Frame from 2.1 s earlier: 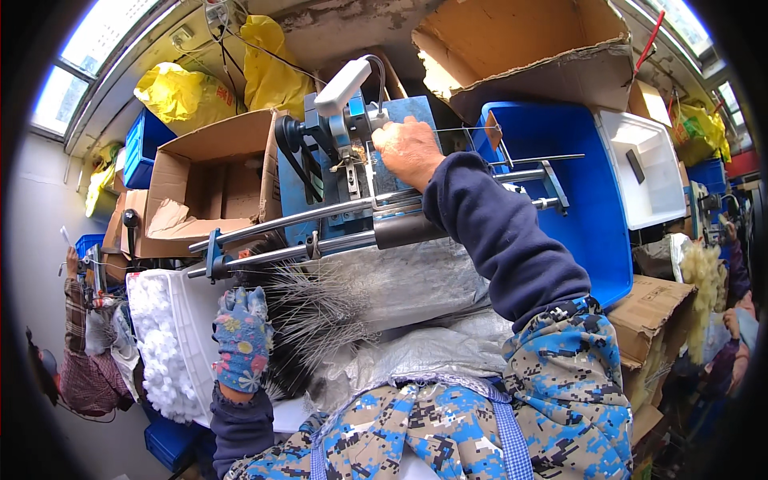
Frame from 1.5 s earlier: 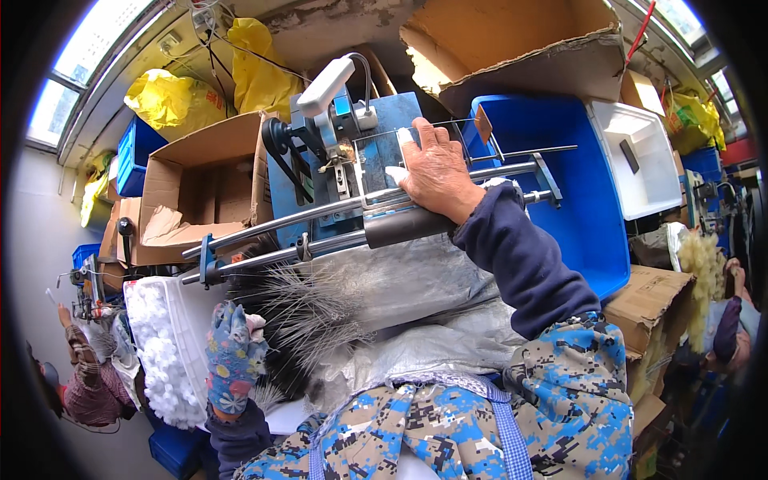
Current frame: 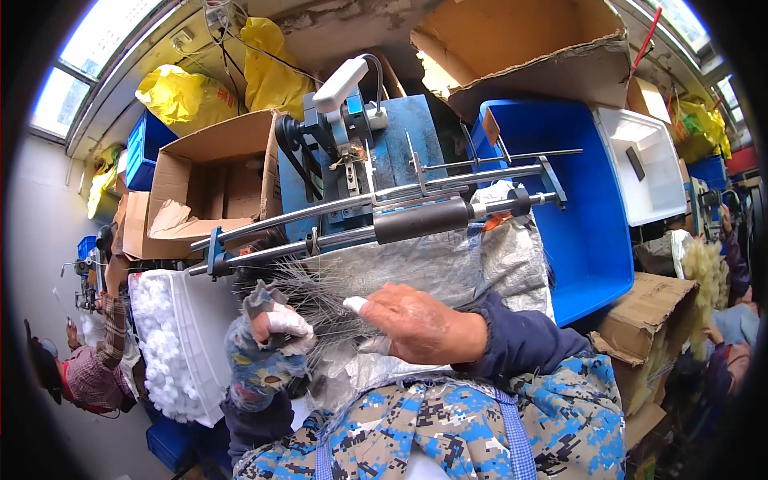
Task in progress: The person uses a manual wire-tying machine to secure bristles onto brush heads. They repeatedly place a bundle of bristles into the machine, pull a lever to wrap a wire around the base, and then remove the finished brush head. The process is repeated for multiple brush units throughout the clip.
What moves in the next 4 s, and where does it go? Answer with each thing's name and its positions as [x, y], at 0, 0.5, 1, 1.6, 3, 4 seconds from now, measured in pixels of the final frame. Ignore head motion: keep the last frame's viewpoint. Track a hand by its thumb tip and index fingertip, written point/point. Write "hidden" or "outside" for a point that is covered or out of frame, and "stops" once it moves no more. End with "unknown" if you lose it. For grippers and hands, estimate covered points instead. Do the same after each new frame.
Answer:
single black wire brush: hidden [447, 131] [433, 128] [433, 132] [418, 130] [436, 177]
left hand: [304, 340]/[291, 333] [252, 300]/[246, 273] [219, 306]/[223, 299] [271, 328]/[266, 318] [294, 328]/[290, 320] [272, 344]/[267, 335]
right hand: [392, 325]/[366, 302] [396, 145]/[394, 144] [391, 144]/[391, 142] [382, 146]/[384, 146] [391, 173]/[407, 139] [463, 187]/[457, 188]

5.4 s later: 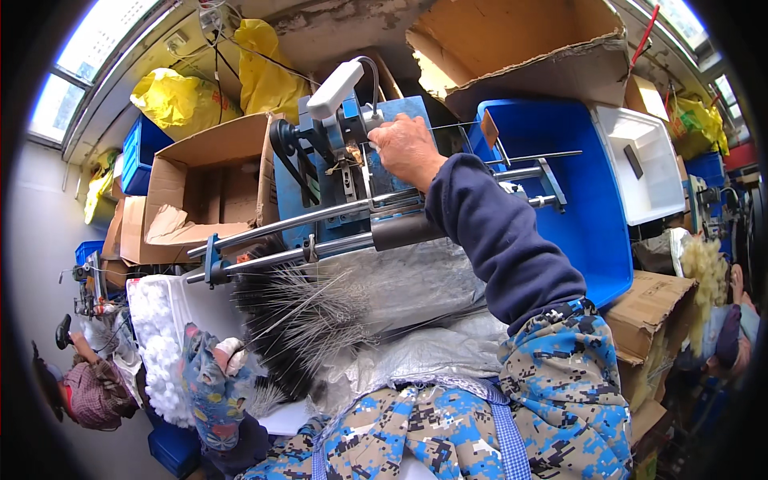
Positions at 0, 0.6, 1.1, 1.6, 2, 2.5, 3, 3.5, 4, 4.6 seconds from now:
bundle of black wire-stemmed brushes: [292, 322] [292, 322] [292, 322] [292, 322] [292, 322] [292, 322] [294, 329] [287, 328] [272, 352] [276, 344]
sliding carriage with grey cylindrical handle: [416, 229] [406, 230] [393, 233] [418, 229] stops
single black wire brush: [426, 130] [418, 132] [399, 134] [437, 158] [343, 339] hidden hidden hidden hidden hidden
left hand: [236, 358]/[230, 339] [287, 347]/[284, 334] [278, 354]/[277, 345] [249, 368]/[244, 355] [316, 360]/[314, 339] [354, 389]/[354, 369] [333, 353]/[339, 342] [335, 337]/[336, 336] [347, 355]/[327, 335] [286, 364]/[275, 338]
right hand: [381, 146]/[379, 145] [388, 177]/[402, 143] [377, 182]/[387, 149] [465, 171]/[457, 171] [358, 339]/[340, 327] [434, 321]/[430, 315] [339, 293]/[338, 260] [334, 311]/[319, 285] [338, 359]/[320, 336] [329, 392]/[301, 377]

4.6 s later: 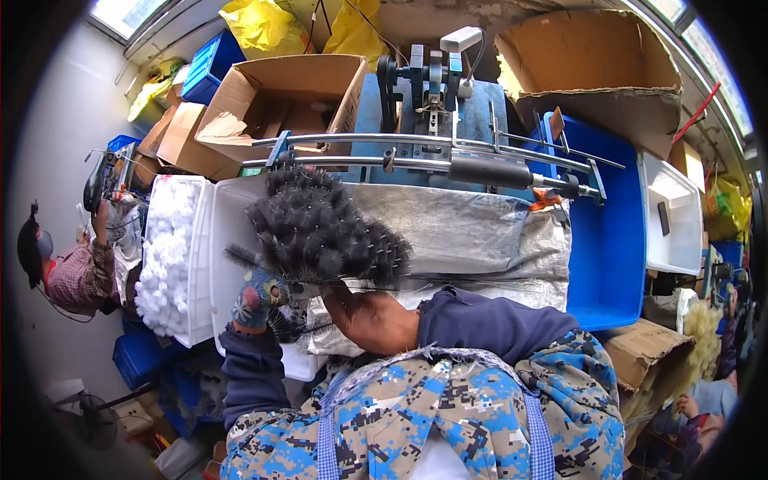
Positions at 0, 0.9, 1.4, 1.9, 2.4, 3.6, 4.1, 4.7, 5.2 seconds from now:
bundle of black wire-stemmed brushes: [324, 234] [362, 248] stops
sliding carriage with grey cylindrical handle: [491, 172] [491, 172] [491, 172] [491, 172] [491, 172] [438, 167] [483, 176] stops
single black wire brush: hidden [440, 270] [489, 234] [518, 114] [509, 115] [464, 103] [524, 121] hidden hidden
single black wire brush: hidden hidden hidden hidden [338, 222] [375, 234] [365, 213] [483, 167] [510, 118]
left hand: [310, 277]/[305, 251] [323, 281]/[331, 238] [314, 263]/[316, 214] [329, 241]/[332, 205] [297, 208]/[250, 150] [348, 205]/[350, 170] [312, 179]/[311, 151] [330, 229]/[323, 200] [317, 246]/[324, 234]
right hand: [348, 314]/[327, 288] [454, 283]/[446, 265] [491, 249]/[480, 229] [479, 116]/[475, 112] [470, 112]/[469, 110] [433, 133]/[451, 110] [519, 127]/[515, 127] [477, 174]/[471, 158] [472, 116]/[472, 113]

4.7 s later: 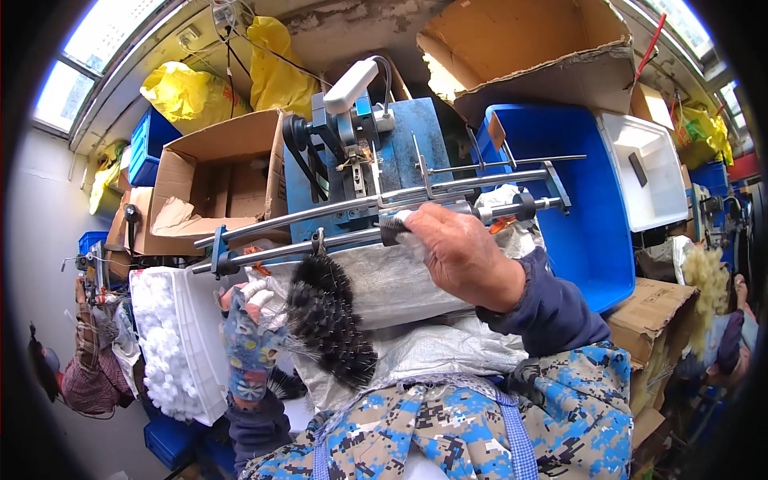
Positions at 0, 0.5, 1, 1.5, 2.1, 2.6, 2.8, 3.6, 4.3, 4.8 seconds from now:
sliding carriage with grey cylindrical handle: [424, 223] [424, 223] [424, 223] [424, 223] [410, 229] [407, 228] [422, 225] stops
single black wire brush: [414, 230] [443, 138] [440, 138] [436, 130] [422, 133] [423, 131] [455, 129] hidden hidden hidden
single black wire brush: hidden hidden hidden [344, 305] [331, 300] [309, 294] [312, 288] [303, 305] [454, 181] [446, 132]
left hand: [287, 321]/[270, 298] [286, 327]/[288, 315] [281, 313]/[274, 300] [329, 312]/[331, 305] [318, 314]/[318, 303] [297, 312]/[297, 300] [299, 302]/[299, 287] [302, 317]/[293, 306] [283, 330]/[279, 310] [287, 322]/[280, 308]
right hand: [409, 239]/[397, 226] [400, 149]/[400, 146] [396, 148]/[397, 144] [392, 143]/[389, 143] [394, 179]/[407, 148] [401, 177]/[408, 151] [442, 139]/[440, 128] [439, 343]/[437, 339] [452, 200]/[437, 183] [400, 145]/[400, 143]

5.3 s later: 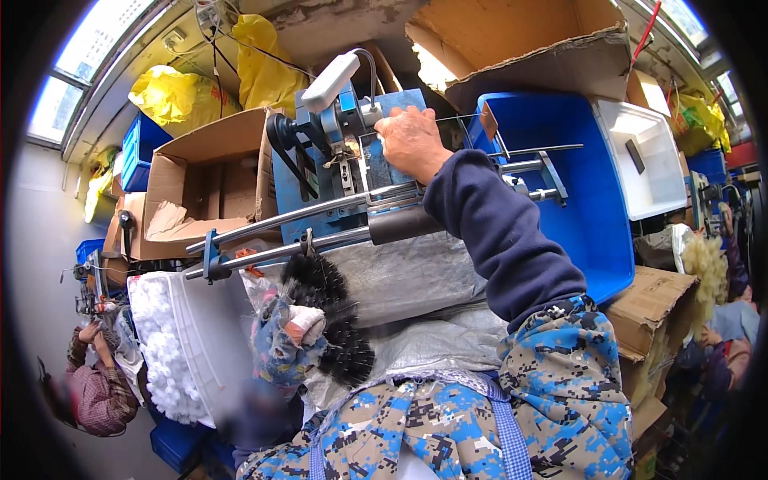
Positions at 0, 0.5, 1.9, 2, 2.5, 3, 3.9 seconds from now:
single black wire brush: [326, 312] [333, 309] [392, 285] [465, 201] [434, 125] [436, 128] [429, 122]
left hand: [319, 335]/[315, 316] [322, 320]/[319, 308] [355, 327]/[350, 308] [310, 323]/[301, 308] [285, 312]/[282, 302] [310, 312]/[306, 301] [298, 337]/[292, 322]
right hand: [386, 137]/[383, 136] [393, 173]/[406, 140] [407, 271]/[383, 263] [447, 212]/[425, 203] [391, 140]/[392, 137] [392, 141]/[391, 137] [386, 139]/[383, 136]

